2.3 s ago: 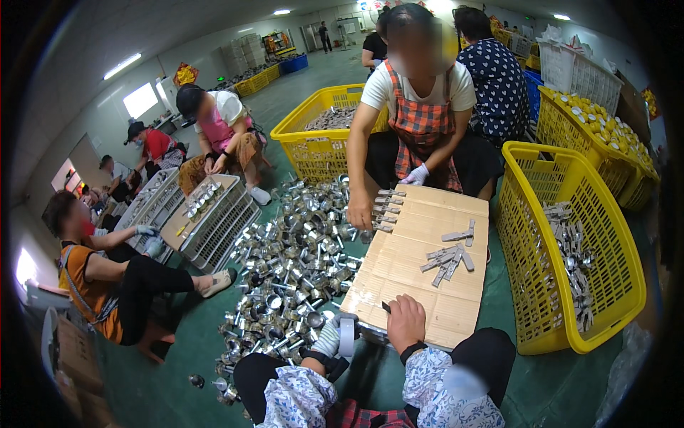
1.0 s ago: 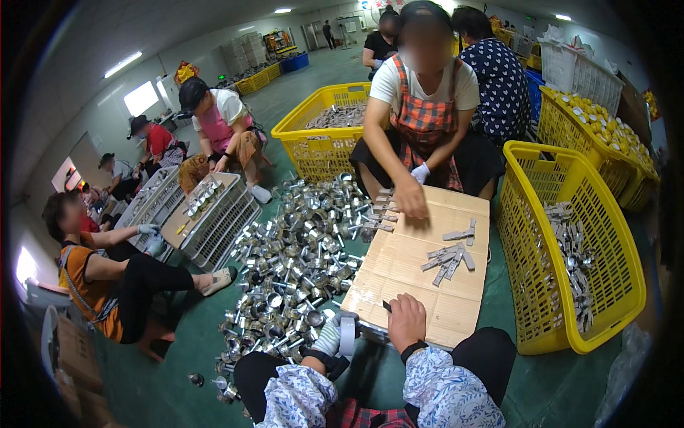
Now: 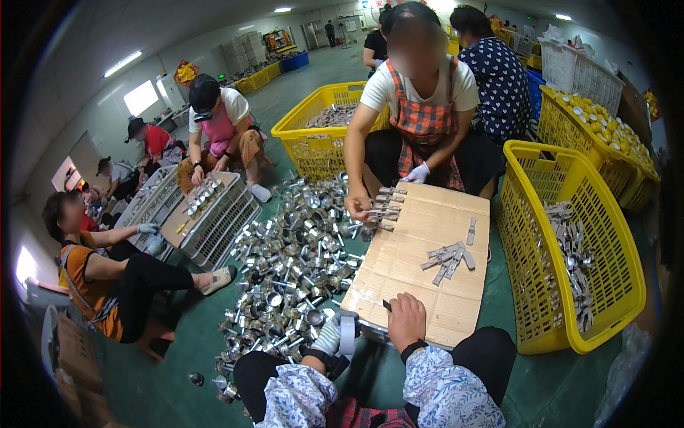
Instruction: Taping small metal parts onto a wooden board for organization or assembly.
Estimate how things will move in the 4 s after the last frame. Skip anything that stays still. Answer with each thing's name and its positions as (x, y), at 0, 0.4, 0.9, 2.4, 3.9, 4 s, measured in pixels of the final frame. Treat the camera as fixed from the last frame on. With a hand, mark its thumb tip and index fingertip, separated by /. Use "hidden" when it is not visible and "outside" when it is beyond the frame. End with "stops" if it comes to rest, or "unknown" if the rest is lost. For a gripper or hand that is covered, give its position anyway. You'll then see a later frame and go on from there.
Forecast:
left hand: (353, 315)/(356, 313) (354, 319)/(355, 313) (353, 319)/(354, 313) (352, 311)/(359, 313) (344, 303)/(346, 305) (344, 302)/(346, 305)

